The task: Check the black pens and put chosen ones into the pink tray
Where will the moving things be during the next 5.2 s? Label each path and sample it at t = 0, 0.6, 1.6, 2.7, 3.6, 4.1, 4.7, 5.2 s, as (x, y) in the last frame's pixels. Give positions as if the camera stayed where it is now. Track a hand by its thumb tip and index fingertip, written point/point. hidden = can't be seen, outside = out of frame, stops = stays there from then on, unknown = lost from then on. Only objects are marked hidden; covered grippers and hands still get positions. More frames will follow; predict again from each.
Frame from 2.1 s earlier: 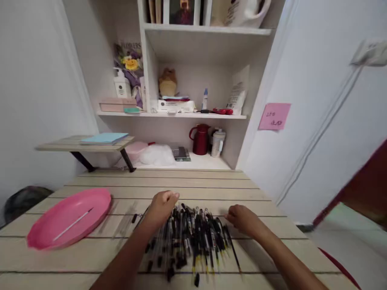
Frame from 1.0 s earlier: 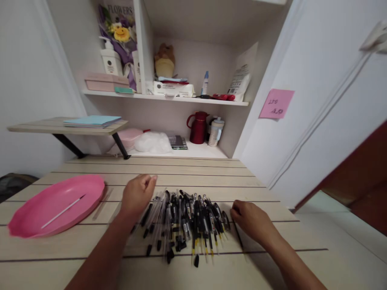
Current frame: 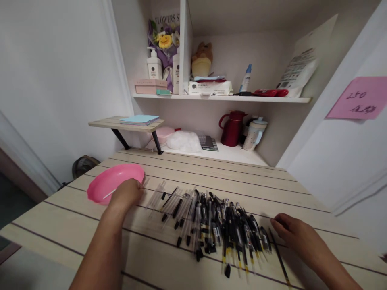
clear pen barrel: (145, 184) hidden (200, 212) (207, 217) (211, 221) (228, 217) (228, 223) (225, 227)
black ink refill: (279, 256) (279, 256) (279, 256) (279, 256) (281, 242) (268, 191) (269, 198) (264, 202)
left hand: (139, 190)/(139, 194) (148, 190)/(150, 192) (200, 200)/(197, 202) (209, 216)/(204, 216) (213, 221)/(213, 217) (224, 229)/(225, 221) (226, 232)/(228, 224) (227, 233)/(228, 225)
right hand: (273, 223)/(277, 232) (271, 223)/(274, 232) (276, 233)/(284, 247) (275, 236)/(281, 247) (278, 233)/(281, 240) (270, 186)/(264, 184) (271, 197)/(264, 194) (264, 200)/(258, 198)

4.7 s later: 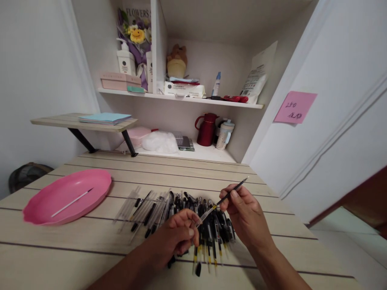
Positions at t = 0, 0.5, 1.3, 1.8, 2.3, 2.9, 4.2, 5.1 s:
clear pen barrel: (197, 223) (195, 228) (195, 226) (188, 220) (184, 216) (176, 206) (175, 207) (174, 204)
black ink refill: (229, 194) (225, 198) (201, 218) (189, 214) (186, 208) (178, 200) (176, 201) (173, 200)
black pen end plug: (198, 270) (198, 270) (198, 270) (198, 270) (198, 270) (198, 270) (184, 234) (186, 226)
left hand: (196, 233)/(199, 224) (197, 233)/(199, 224) (197, 228)/(202, 227) (190, 223)/(190, 218) (186, 217)/(185, 210) (178, 208)/(177, 202) (175, 204)/(176, 198) (175, 203)/(173, 197)
right hand: (234, 192)/(229, 190) (229, 196)/(224, 194) (215, 199)/(209, 199) (236, 216)/(238, 222) (234, 215)/(235, 220) (208, 275)/(205, 276) (182, 237)/(187, 231) (187, 229)/(191, 221)

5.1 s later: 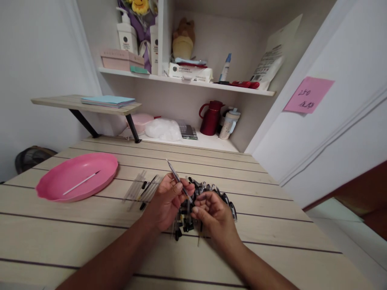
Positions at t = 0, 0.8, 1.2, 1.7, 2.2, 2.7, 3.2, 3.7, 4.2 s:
clear pen barrel: (181, 185) (183, 187) (183, 185) (183, 186) (181, 184) (184, 187) (183, 186) (167, 179) (162, 175)
black ink refill: (180, 182) (181, 184) (181, 182) (180, 184) (179, 181) (182, 183) (181, 182) (166, 172) (163, 168)
left hand: (183, 184)/(180, 179) (187, 189)/(185, 182) (184, 186)/(183, 179) (185, 187)/(184, 181) (183, 183)/(181, 179) (186, 187)/(184, 180) (185, 187)/(184, 181) (171, 176)/(173, 168) (165, 172)/(170, 167)
right hand: (194, 208)/(197, 202) (194, 210)/(195, 223) (197, 202)/(192, 217) (195, 208)/(193, 215) (192, 203)/(194, 205) (200, 197)/(190, 212) (196, 205)/(193, 215) (207, 191)/(205, 197) (218, 177)/(216, 180)

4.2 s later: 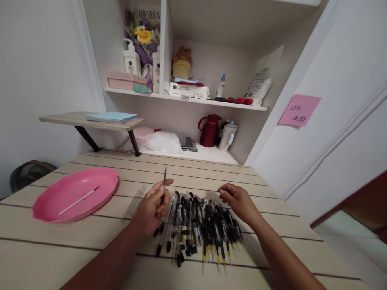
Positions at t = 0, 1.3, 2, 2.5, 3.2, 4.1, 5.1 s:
clear pen barrel: (163, 192) (184, 205) (190, 213) (190, 212) (184, 205) (189, 212) (193, 214)
black ink refill: (164, 184) (186, 200) (194, 209) (194, 207) (187, 199) (193, 207) (197, 209)
black pen grip sleeve: hidden hidden hidden hidden hidden (229, 188) (208, 194)
silver pen tip cone: hidden (212, 187) (203, 195) (216, 181) hidden (221, 199) hidden
left hand: (166, 188)/(172, 182) (185, 205)/(191, 203) (194, 213)/(200, 214) (193, 214)/(200, 213) (186, 206)/(192, 205) (192, 213)/(198, 212) (194, 218)/(200, 216)
right hand: (221, 192)/(219, 196) (213, 187)/(208, 187) (203, 197)/(202, 196) (217, 182)/(215, 183) (230, 202)/(230, 207) (229, 191)/(225, 191) (213, 193)/(214, 192)

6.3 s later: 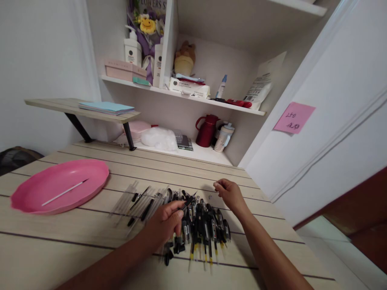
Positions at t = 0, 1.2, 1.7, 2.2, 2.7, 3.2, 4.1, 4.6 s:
clear pen barrel: (179, 209) (181, 212) (181, 212) (183, 214) (185, 216) stops
black pen grip sleeve: (189, 202) (189, 205) (190, 206) (191, 206) (193, 209) stops
silver pen tip cone: (215, 187) (196, 200) (201, 198) (199, 200) (199, 203) stops
left hand: (184, 212)/(189, 206) (185, 216)/(192, 210) (185, 216)/(192, 209) (185, 218)/(192, 211) (187, 221)/(196, 213) (187, 219)/(195, 212) (191, 221)/(197, 220) (190, 219)/(196, 218)
right hand: (215, 184)/(214, 189) (199, 201)/(198, 198) (202, 198)/(200, 194) (200, 200)/(197, 197) (198, 203)/(199, 206) (199, 205)/(198, 202) (199, 204)/(196, 206) (201, 203)/(196, 201)

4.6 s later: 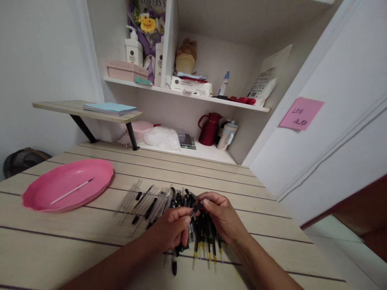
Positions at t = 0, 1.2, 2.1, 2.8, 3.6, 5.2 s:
clear pen barrel: (190, 215) (181, 204) (187, 212) (188, 212) (187, 213) (76, 192)
black pen grip sleeve: (197, 208) (187, 193) (194, 203) (194, 205) (193, 206) hidden
silver pen tip cone: (203, 202) (191, 187) (200, 197) (199, 199) hidden hidden
clear pen cap with black clip: hidden hidden (228, 194) (206, 193) (200, 199) (93, 179)
left hand: (193, 217)/(199, 216) (182, 204)/(189, 200) (189, 212)/(195, 211) (190, 215)/(197, 217) (189, 215)/(190, 222) (89, 172)/(91, 173)
right hand: (204, 202)/(199, 199) (229, 207)/(232, 212) (228, 196)/(227, 195) (205, 196)/(206, 191) (197, 202)/(194, 200) (216, 189)/(210, 192)

